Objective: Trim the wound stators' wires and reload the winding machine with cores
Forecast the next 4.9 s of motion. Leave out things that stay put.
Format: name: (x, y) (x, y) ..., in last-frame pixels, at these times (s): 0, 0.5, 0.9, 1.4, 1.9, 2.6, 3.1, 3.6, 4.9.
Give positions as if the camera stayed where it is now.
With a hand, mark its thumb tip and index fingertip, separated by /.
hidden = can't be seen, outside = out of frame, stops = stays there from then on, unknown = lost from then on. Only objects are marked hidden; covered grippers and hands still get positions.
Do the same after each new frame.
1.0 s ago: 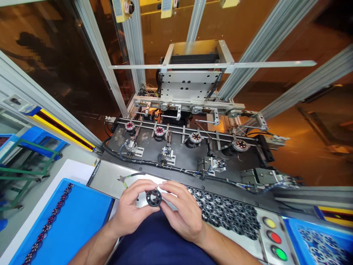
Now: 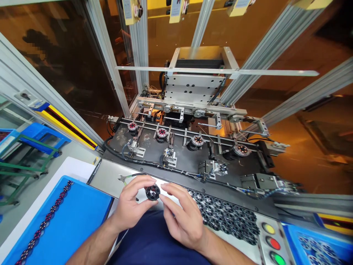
black unwound stator core: (152, 192) (153, 193) (154, 195) (154, 195) (154, 194) (155, 195) (163, 192) (169, 187) (169, 187)
green and black wire cutters: (125, 180) (125, 180) (125, 180) (125, 180) (125, 180) (125, 180) (125, 180) (125, 180) (114, 133)
left hand: (154, 199)/(154, 185) (155, 201)/(156, 186) (156, 204)/(156, 188) (156, 204)/(156, 188) (156, 202)/(156, 188) (158, 203)/(157, 188) (167, 196)/(166, 189) (150, 193)/(148, 186) (125, 183)/(124, 182)
right hand: (170, 205)/(159, 197) (170, 205)/(160, 199) (170, 205)/(159, 199) (170, 206)/(159, 200) (169, 206)/(160, 201) (170, 208)/(161, 202) (215, 224)/(209, 214) (164, 206)/(160, 197) (106, 131)/(108, 133)

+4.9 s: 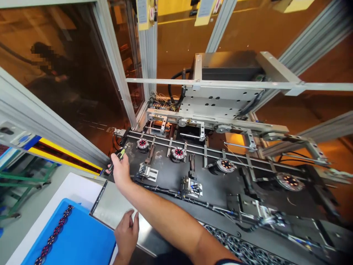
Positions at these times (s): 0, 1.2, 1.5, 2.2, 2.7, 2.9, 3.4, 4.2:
green and black wire cutters: (122, 153) (147, 166) (155, 171) (174, 165) (170, 183) (222, 202) (233, 181) (234, 182)

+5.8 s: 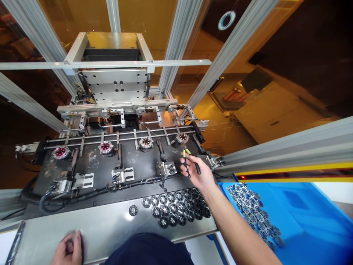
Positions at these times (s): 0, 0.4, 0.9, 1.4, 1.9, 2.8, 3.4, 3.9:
green and black wire cutters: (186, 153) (123, 244) (99, 244) (103, 235) stops
red wire-wound stator: (61, 152) (61, 152) (61, 152) (61, 152) (61, 152) (64, 159) (62, 160) (60, 161)
left hand: (77, 235)/(71, 235) (80, 237)/(78, 237) (102, 249)/(107, 249) (28, 229)/(31, 220) (65, 165)/(66, 157) (67, 161)/(69, 155) stops
right hand: (190, 157)/(184, 155) outside/(120, 234) outside/(99, 236) (117, 208)/(108, 197) (113, 160)/(106, 156) (106, 160)/(102, 155) stops

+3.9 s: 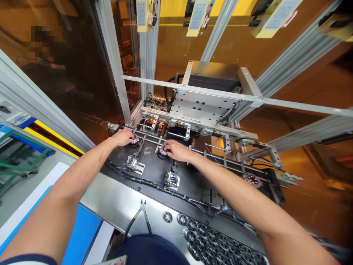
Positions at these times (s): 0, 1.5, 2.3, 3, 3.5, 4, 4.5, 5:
red wire-wound stator: (134, 138) (112, 199) stops
red wire-wound stator: (164, 149) (121, 202) stops
copper wire-wound stator: (203, 160) (203, 160) (203, 157) (222, 163) (223, 213) (218, 222) (129, 204) (107, 210)
copper wire-wound stator: (253, 180) hidden (247, 172) (248, 174) (249, 175) (248, 175) (263, 182) (119, 221)
left hand: (136, 140)/(137, 135) (174, 172)/(177, 161) (204, 162)/(207, 156) (227, 171)/(225, 172) (217, 220)/(235, 226) (218, 237)/(221, 223) (135, 213)/(123, 196) (111, 213)/(108, 205)
right hand: (163, 153)/(161, 149) (233, 190)/(225, 181) (249, 176)/(247, 169) unknown

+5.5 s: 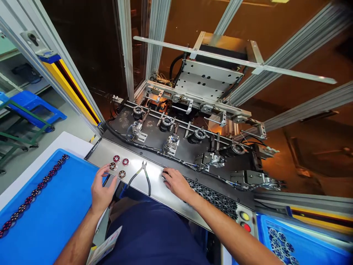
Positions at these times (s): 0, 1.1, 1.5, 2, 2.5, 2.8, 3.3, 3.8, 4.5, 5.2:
black unwound stator core: (165, 176) (144, 184) (147, 185) (146, 182) (137, 107) (137, 110) (138, 110) (138, 111) (138, 110) (138, 108)
left hand: (116, 177)/(109, 168) (141, 184)/(144, 175) (144, 188)/(147, 176) (145, 191)/(147, 175) (114, 162)/(106, 155) (117, 161)/(110, 155) (117, 160)/(111, 154) (118, 161)/(112, 154) (117, 161)/(111, 155) (114, 162)/(105, 155)
right hand: (167, 181)/(162, 176) (150, 188)/(144, 182) (155, 187)/(147, 193) (153, 183)/(152, 197) (137, 109)/(138, 112) (136, 113)/(134, 110) (135, 113)/(136, 110) (135, 113)/(136, 111) (141, 111)/(137, 109) (176, 124)/(169, 104)

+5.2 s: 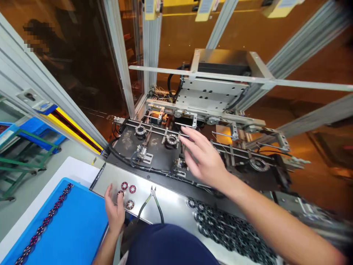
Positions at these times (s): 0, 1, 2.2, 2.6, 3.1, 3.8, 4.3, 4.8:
black unwound stator core: (202, 229) (178, 221) (172, 239) (175, 136) (172, 138) (172, 138) (175, 136) (179, 137)
left hand: (121, 193)/(112, 185) (169, 221)/(166, 209) (171, 249)/(170, 224) (121, 188)/(113, 182) (120, 187)/(112, 182) (113, 190)/(105, 186) (121, 199)/(109, 189) (164, 208)/(163, 200)
right hand: (185, 153)/(175, 136) (178, 226)/(177, 224) (183, 256)/outside (176, 139)/(176, 146) (172, 140)/(171, 139) (183, 143)/(172, 139) (187, 144)/(174, 139) (204, 224)/(199, 219)

